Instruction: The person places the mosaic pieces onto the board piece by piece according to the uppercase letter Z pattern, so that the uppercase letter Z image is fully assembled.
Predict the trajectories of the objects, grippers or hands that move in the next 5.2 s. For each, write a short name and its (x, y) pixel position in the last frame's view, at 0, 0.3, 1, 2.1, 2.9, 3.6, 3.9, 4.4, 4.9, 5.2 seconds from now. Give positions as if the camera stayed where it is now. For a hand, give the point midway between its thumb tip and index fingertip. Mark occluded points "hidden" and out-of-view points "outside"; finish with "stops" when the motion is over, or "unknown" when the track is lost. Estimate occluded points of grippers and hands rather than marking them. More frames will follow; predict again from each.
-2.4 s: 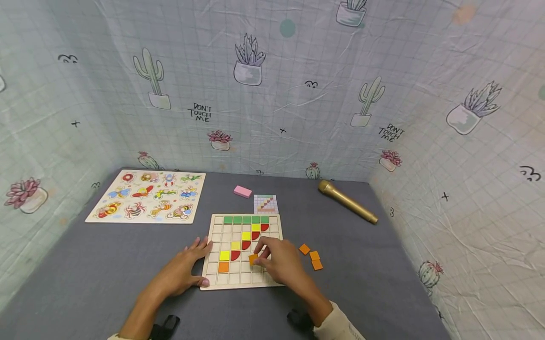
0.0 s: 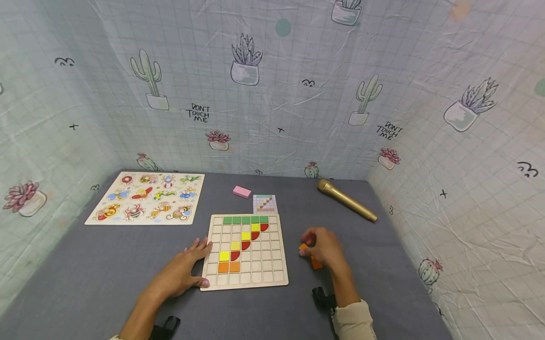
orange square mosaic tile: (304, 248) (304, 248) (282, 249) (245, 267) stops
orange square mosaic tile: (314, 255) (314, 255) (314, 255) (314, 255) (314, 255) (314, 256) (312, 256) (304, 257) (276, 260) (265, 262)
right hand: (299, 247) (301, 251) (280, 249) (244, 266) (283, 254) (312, 257) (310, 257) (303, 257) (274, 257) (261, 258)

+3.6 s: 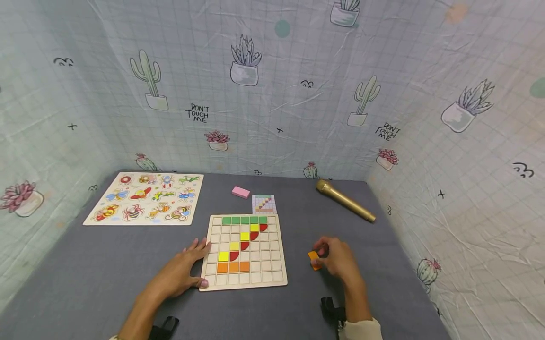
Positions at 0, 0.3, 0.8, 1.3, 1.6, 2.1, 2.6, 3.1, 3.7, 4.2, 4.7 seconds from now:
orange square mosaic tile: (313, 256) (311, 256) (303, 257) (276, 260) (265, 262) (258, 263) stops
orange square mosaic tile: (316, 265) (314, 265) (309, 269) (309, 268) (309, 268) (309, 268) (309, 268) (309, 268) (309, 269) (303, 267) (286, 262)
right hand: (311, 257) (310, 258) (302, 257) (273, 257) (260, 258) (255, 263) (253, 268) (282, 256) (308, 267) (301, 268) (283, 259)

